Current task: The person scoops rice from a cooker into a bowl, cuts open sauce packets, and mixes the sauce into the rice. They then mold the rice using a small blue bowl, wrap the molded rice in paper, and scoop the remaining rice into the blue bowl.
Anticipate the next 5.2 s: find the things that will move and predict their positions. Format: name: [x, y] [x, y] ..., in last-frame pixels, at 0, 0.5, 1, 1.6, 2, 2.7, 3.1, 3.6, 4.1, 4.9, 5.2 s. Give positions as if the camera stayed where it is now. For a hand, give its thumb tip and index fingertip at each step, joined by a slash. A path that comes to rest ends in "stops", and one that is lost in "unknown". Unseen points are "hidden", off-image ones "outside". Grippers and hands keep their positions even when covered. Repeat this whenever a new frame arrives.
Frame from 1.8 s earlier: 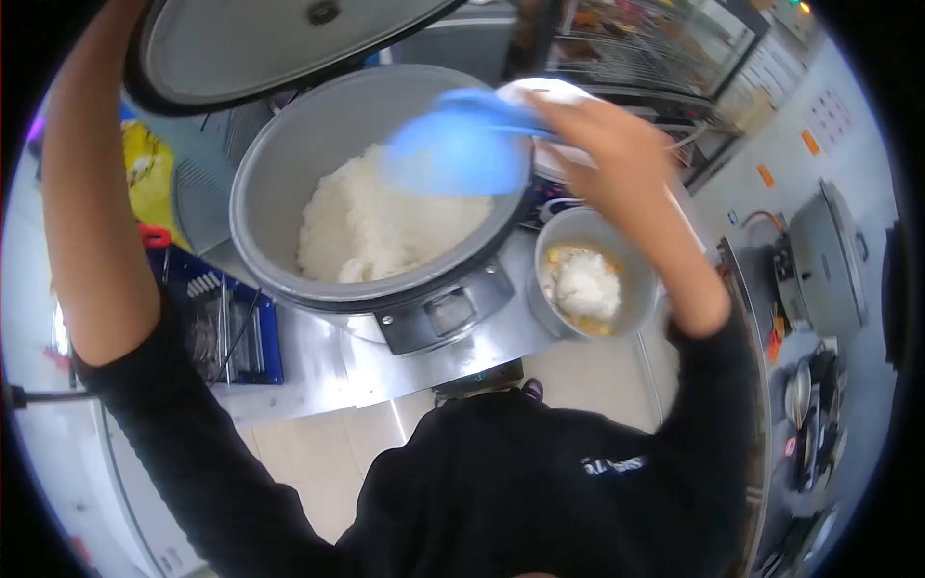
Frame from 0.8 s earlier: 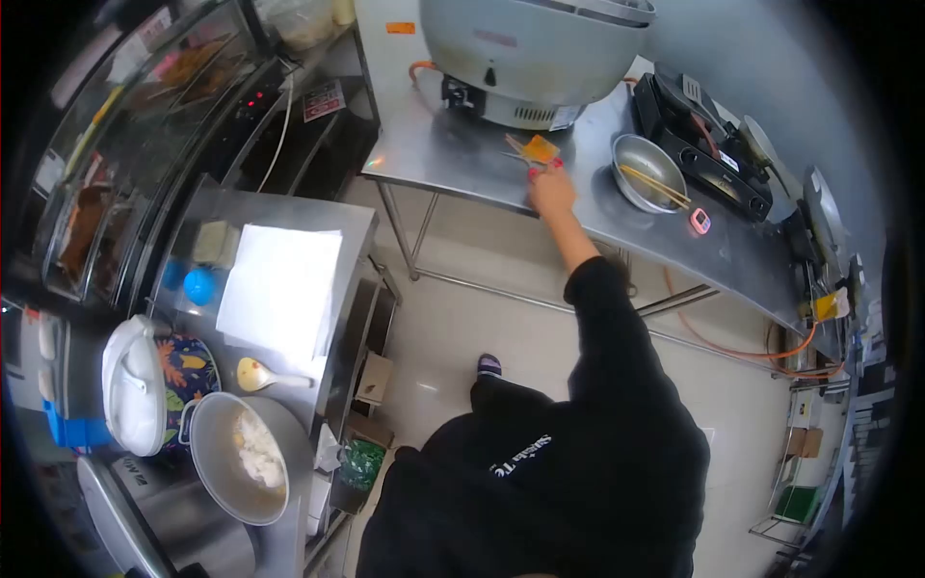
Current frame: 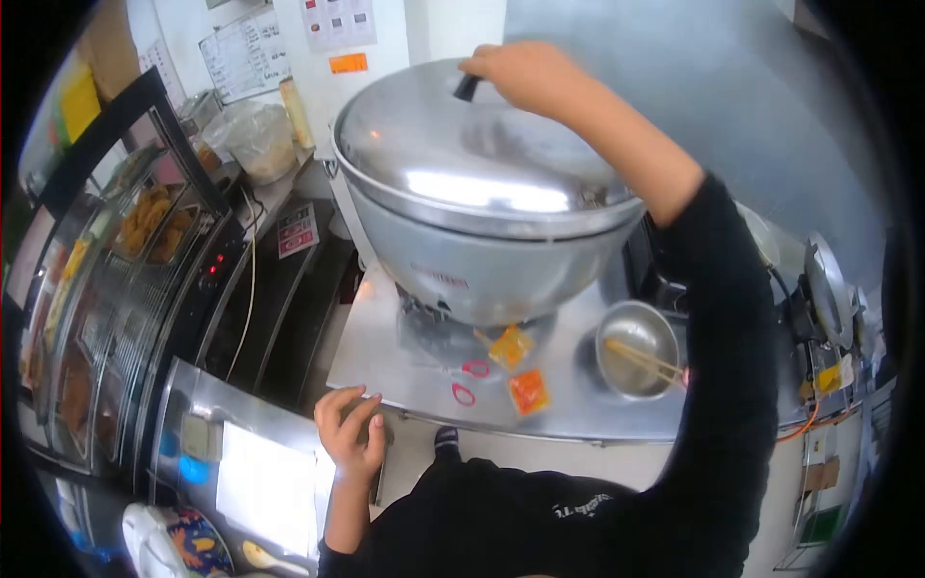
large domed metal cooker lid: [484, 142] [486, 111] [488, 200] hidden hidden [455, 190] stops
red-handled scissors: [462, 380] [462, 380] [462, 380] [455, 371] [559, 385] [580, 423] [555, 413] [548, 402] [538, 384] [548, 396] [548, 396]
orange-red sauce packet: [528, 392] [528, 392] [528, 392] [528, 392] [528, 392] [509, 391] [503, 388] [507, 390] [509, 376] [319, 534] outside
left hand: [377, 416]/[373, 402] [297, 360]/[296, 352] [360, 391]/[357, 380] [482, 459]/[483, 456] [513, 408]/[507, 399] [524, 397]/[520, 379] [526, 395]/[516, 376] [530, 394]/[521, 376] [533, 386]/[527, 371] [320, 549]/[308, 527] outside
right hand: [491, 84]/[484, 83] [491, 54]/[489, 52] [531, 123]/[520, 112] [468, 383]/[467, 376] [561, 398]/[562, 382] [568, 441]/[571, 415] [551, 438]/[557, 420] [542, 426]/[556, 403] [535, 407]/[556, 377] [497, 404]/[495, 387] outside

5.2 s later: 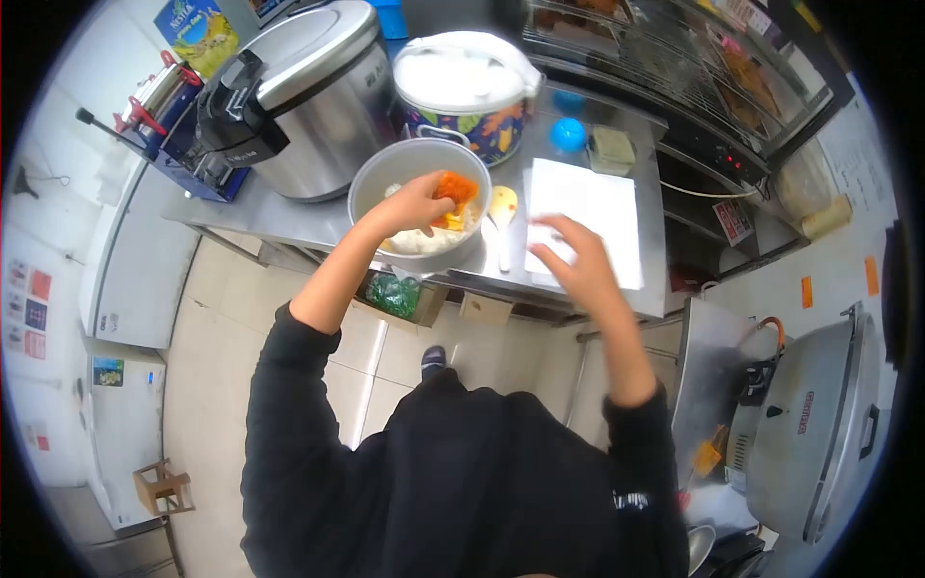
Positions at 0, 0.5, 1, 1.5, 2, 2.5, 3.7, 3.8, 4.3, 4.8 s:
orange-red sauce packet: [454, 195] [418, 198] [421, 208] [434, 214] [430, 217] [430, 207] [430, 206] [431, 197] [436, 199] [450, 206]
left hand: [456, 205]/[462, 187] [406, 186]/[402, 183] [402, 189]/[402, 190] [287, 281]/[287, 266] [280, 306]/[279, 289] [285, 304]/[284, 287] [280, 319]/[283, 293] [280, 320]/[283, 295] [282, 325]/[285, 298] [283, 328]/[289, 300]
right hand: [538, 251]/[543, 225] [423, 184]/[426, 179] [429, 202]/[424, 193] [443, 202]/[446, 203] [441, 212]/[448, 212] [440, 201]/[448, 200] [443, 201]/[447, 201] [441, 199]/[448, 199] [443, 198]/[455, 204] [451, 195]/[453, 194]

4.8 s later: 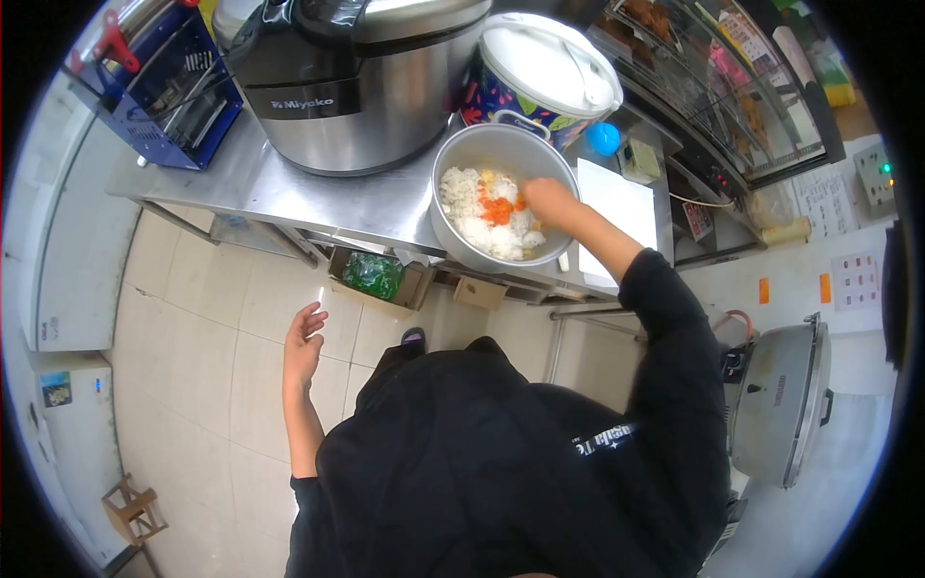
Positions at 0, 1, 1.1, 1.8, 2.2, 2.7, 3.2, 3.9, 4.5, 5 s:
orange-red sauce packet: [522, 202] [509, 191] [514, 186] [711, 384] [702, 419] [702, 419] [702, 419] hidden hidden hidden
white rice paddle stained yellow: [564, 260] [564, 260] [564, 260] [564, 260] [564, 260] [569, 206] [517, 208] [484, 188] [486, 178] [479, 170]
left hand: [317, 343]/[318, 305] [324, 340]/[327, 303] [327, 338]/[331, 302] [525, 342]/[547, 330] [590, 366]/[600, 348] [390, 316]/[382, 296] [438, 200]/[426, 168] [442, 195]/[437, 165] [435, 167]/[441, 141] [434, 157]/[444, 137]
right hand: [531, 193]/[528, 191] [510, 193]/[509, 189] [513, 187]/[513, 183] [712, 389]/[703, 385] [710, 415]/[715, 418] [567, 232]/[566, 233] [557, 228]/[554, 226] [524, 202]/[525, 206] [512, 192]/[514, 192] [508, 175]/[509, 178]

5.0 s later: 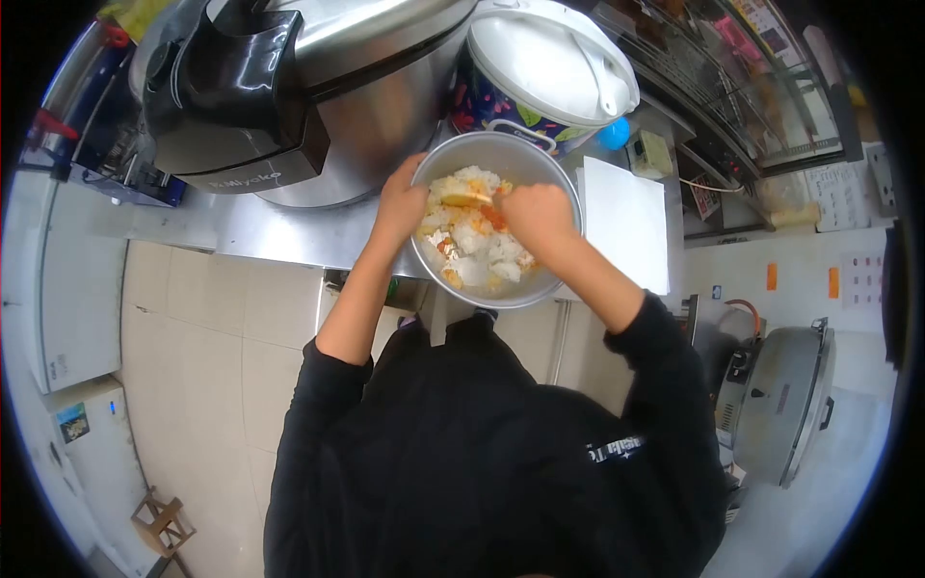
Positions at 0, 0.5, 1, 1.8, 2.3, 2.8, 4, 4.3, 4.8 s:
white rice paddle stained yellow: [474, 201] [488, 226] [488, 238] [468, 227] [493, 210] [487, 181] [512, 218] [504, 249] [517, 216]
right hand: [509, 205]/[510, 206] [533, 245]/[533, 247] [531, 269]/[530, 272] [510, 236]/[513, 236] [529, 219]/[532, 224] [527, 205]/[528, 208] [545, 238]/[548, 242] [541, 249]/[542, 251] [547, 224]/[548, 228]

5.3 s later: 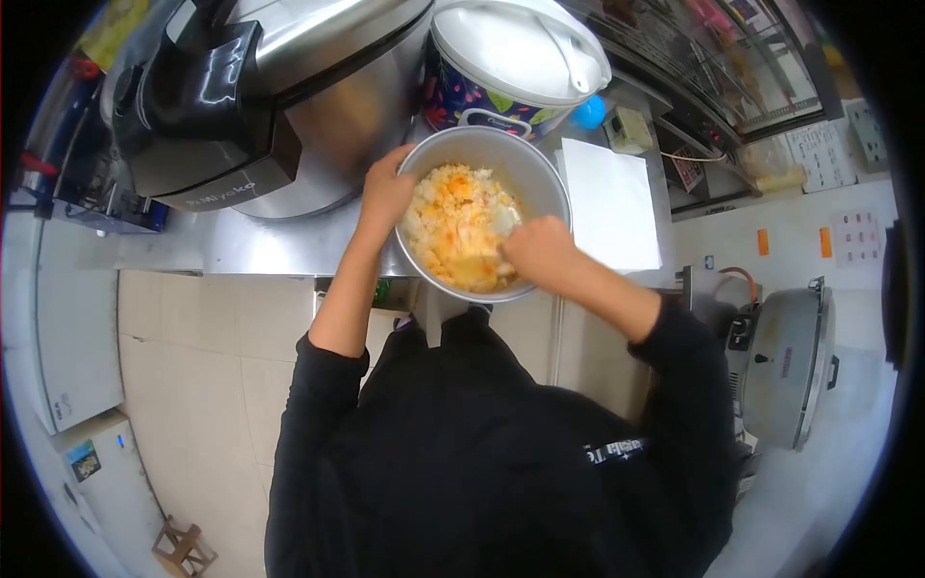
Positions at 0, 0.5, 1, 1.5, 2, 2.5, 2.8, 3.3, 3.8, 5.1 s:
white rice paddle stained yellow: [483, 267] [452, 262] [439, 240] [436, 219] [449, 250] [483, 274] [481, 190] [453, 182] [481, 178] [494, 199]
left hand: [415, 173]/[419, 150] [413, 182]/[421, 147] [411, 173]/[421, 150] [421, 156]/[424, 151] stops
right hand: [525, 244]/[528, 248] [497, 258]/[498, 259] [480, 236]/[483, 236] [488, 226]/[490, 228] [500, 240]/[502, 241] [527, 264]/[529, 268] [510, 204]/[511, 208] [481, 207]/[485, 208] [522, 194]/[524, 198] [527, 208]/[529, 212]

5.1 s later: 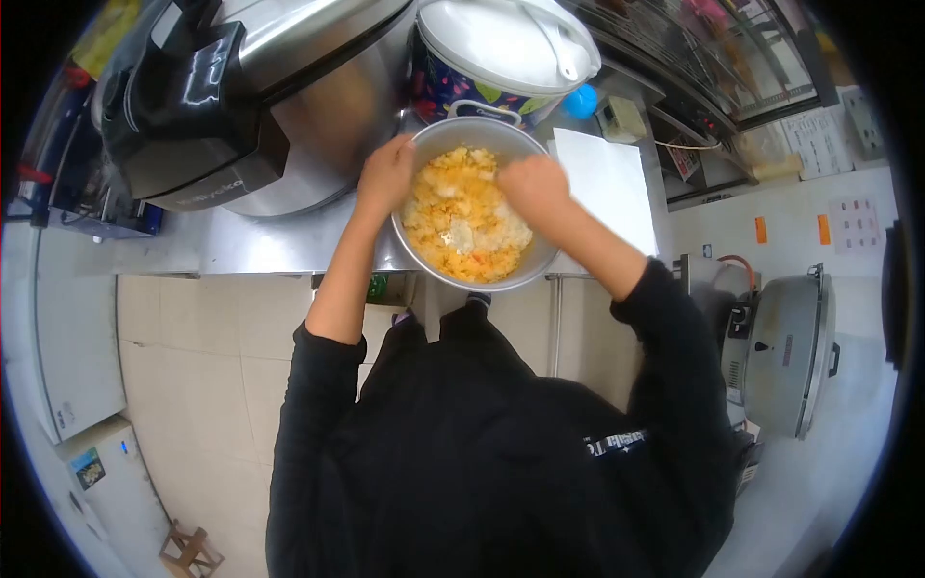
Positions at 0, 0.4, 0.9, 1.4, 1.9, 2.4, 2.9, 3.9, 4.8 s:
white rice paddle stained yellow: [484, 189] [497, 195] [484, 193] [489, 211] [465, 230] [468, 214] [508, 208] [482, 225] [488, 198]
right hand: [518, 198]/[520, 201] [538, 197]/[532, 190] [518, 211]/[512, 208] [523, 228]/[526, 232] [507, 246]/[509, 245] [516, 228]/[518, 229] [542, 221]/[543, 225] [517, 211]/[508, 203] [525, 213]/[530, 207]

